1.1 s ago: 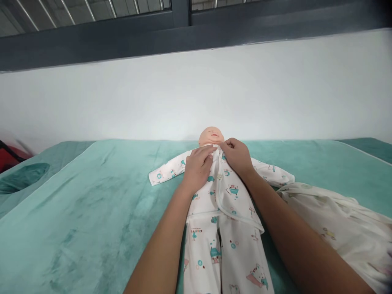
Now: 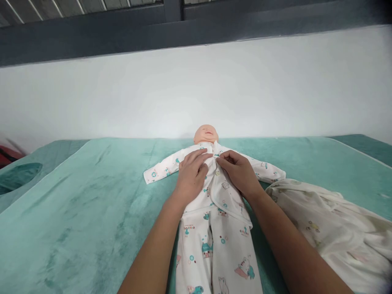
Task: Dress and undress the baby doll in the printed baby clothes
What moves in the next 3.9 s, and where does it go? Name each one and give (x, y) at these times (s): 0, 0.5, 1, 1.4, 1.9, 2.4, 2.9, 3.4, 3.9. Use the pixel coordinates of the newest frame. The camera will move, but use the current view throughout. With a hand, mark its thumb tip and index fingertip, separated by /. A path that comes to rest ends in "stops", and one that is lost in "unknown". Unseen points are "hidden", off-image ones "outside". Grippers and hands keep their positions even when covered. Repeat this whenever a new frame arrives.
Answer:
left hand: (204, 165)/(215, 156) (205, 166)/(214, 156) (204, 168)/(214, 161) (207, 168)/(214, 167) (205, 172)/(217, 171) (205, 172)/(215, 171) (203, 171)/(215, 171) (206, 174)/(215, 173) (208, 174)/(217, 174)
right hand: (218, 159)/(220, 163) (216, 161)/(214, 162) (219, 159)/(217, 161) (222, 159)/(229, 170) (221, 181)/(228, 189) (220, 183)/(222, 188) (212, 181)/(220, 186) (220, 183)/(224, 189) (220, 178)/(221, 185)

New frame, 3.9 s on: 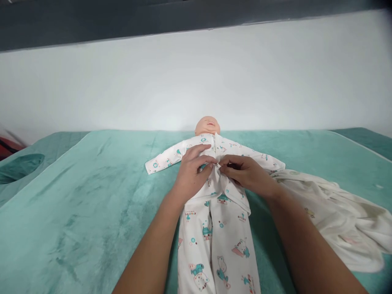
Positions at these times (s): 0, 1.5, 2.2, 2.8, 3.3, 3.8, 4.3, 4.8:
printed baby shirt: (216, 176) (218, 173) (241, 164) (246, 165) (246, 166) (251, 170) (253, 171) (249, 170)
left hand: (210, 164)/(218, 164) (205, 164)/(207, 165) (150, 158)/(143, 153) (143, 160)/(135, 155) (148, 161)/(146, 154) (148, 167)/(155, 157) (147, 168)/(153, 156) (182, 152)/(183, 145)
right hand: (221, 168)/(222, 174) (226, 154)/(233, 165) (258, 151)/(264, 158) (271, 152)/(273, 158) unknown

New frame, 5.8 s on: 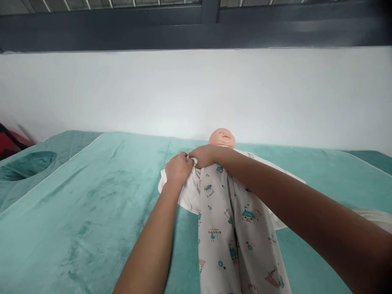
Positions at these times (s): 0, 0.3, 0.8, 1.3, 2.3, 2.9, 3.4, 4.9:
baby doll: (222, 178) (222, 178) (235, 173) (241, 173) (229, 177) (229, 172) (229, 172) (217, 163)
printed baby shirt: (189, 188) (189, 188) (196, 186) (198, 188) (191, 190) (191, 189) (191, 189) (270, 198)
left hand: (189, 159)/(188, 156) (189, 159)/(186, 153) (185, 158)/(187, 151) (178, 163)/(183, 158) (176, 171)/(173, 166) (177, 173)/(175, 171) (183, 172)/(183, 159) (255, 174)/(253, 167)
right hand: (199, 167)/(194, 164) (197, 167)/(195, 165) (203, 162)/(196, 155) (210, 155)/(205, 150) (207, 156)/(205, 151) (258, 170)/(251, 159) (253, 167)/(248, 159) (263, 163)/(260, 161)

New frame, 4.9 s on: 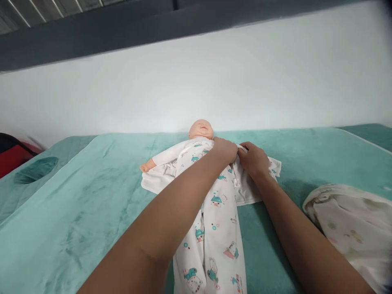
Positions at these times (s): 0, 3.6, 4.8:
baby doll: (197, 154) (192, 163) (192, 163)
printed baby shirt: (246, 181) (237, 191) (237, 191)
printed baby pants: (211, 225) (211, 225) (194, 240)
left hand: (230, 160)/(230, 154) (171, 153)/(170, 150) (174, 198)/(172, 182)
right hand: (239, 149)/(238, 148) (251, 138)/(247, 107) (205, 195)/(207, 183)

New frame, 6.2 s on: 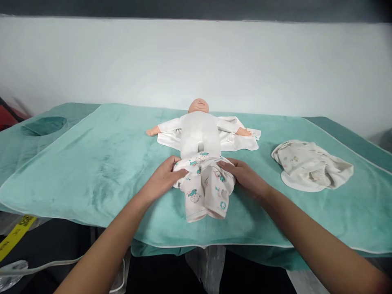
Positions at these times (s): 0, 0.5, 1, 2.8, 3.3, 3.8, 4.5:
baby doll: (200, 132) (200, 132) (200, 132) (170, 106) (132, 116) (114, 108) (114, 108)
printed baby shirt: (233, 140) (233, 140) (233, 140) (233, 140) (233, 140) (243, 135) hidden
printed baby pants: (204, 184) (213, 216) (218, 178) (145, 162) (145, 162) (155, 176) hidden
left hand: (188, 170)/(184, 170) (206, 213)/(206, 183) (197, 186)/(204, 152) (151, 96)/(165, 110) unknown
right hand: (221, 163)/(217, 170) (227, 222)/(218, 207) (245, 149)/(238, 159) (175, 86)/(177, 98) (139, 99)/(144, 107) unknown

